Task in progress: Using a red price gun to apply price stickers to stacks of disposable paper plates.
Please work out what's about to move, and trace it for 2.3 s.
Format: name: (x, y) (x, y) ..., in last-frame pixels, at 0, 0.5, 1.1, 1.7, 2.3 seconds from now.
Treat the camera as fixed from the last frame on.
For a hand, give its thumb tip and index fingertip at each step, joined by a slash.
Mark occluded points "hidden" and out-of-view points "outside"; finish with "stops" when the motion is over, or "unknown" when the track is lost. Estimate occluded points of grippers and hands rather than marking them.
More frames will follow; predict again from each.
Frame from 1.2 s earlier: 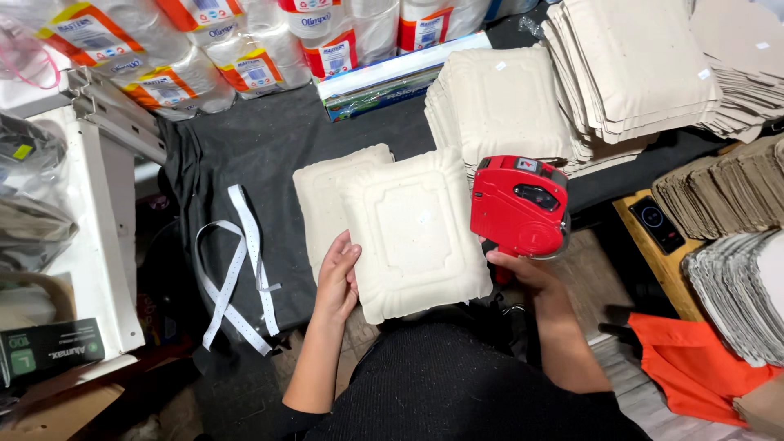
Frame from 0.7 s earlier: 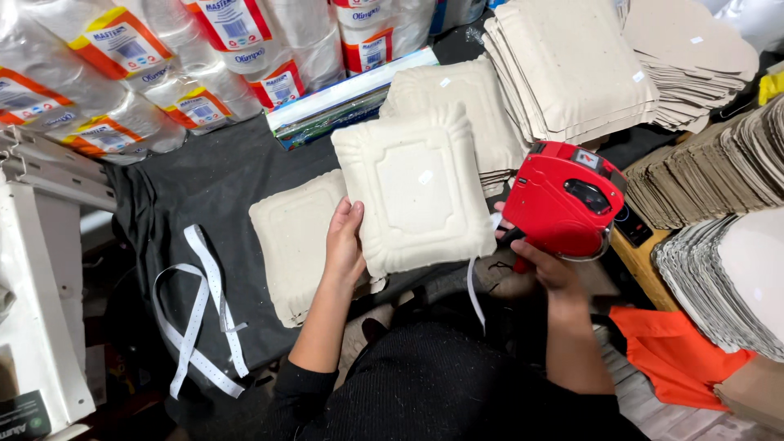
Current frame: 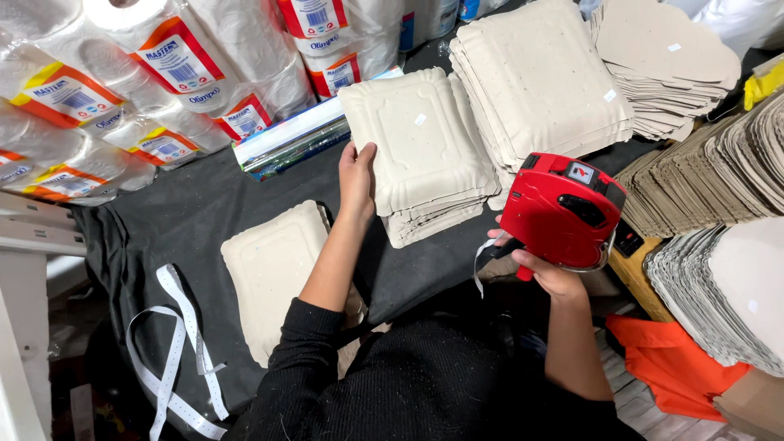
red price gun: (561, 213) (554, 211) (483, 238) (403, 273) (360, 276)
left hand: (371, 144)/(369, 138) (392, 147)/(367, 136) (340, 224)/(328, 206) (281, 311)/(274, 300) (287, 332)/(276, 319)
right hand: (514, 253)/(506, 225) (501, 246)/(497, 223) (438, 278)/(449, 242) (371, 313)/(383, 305) (335, 308)/(354, 321)

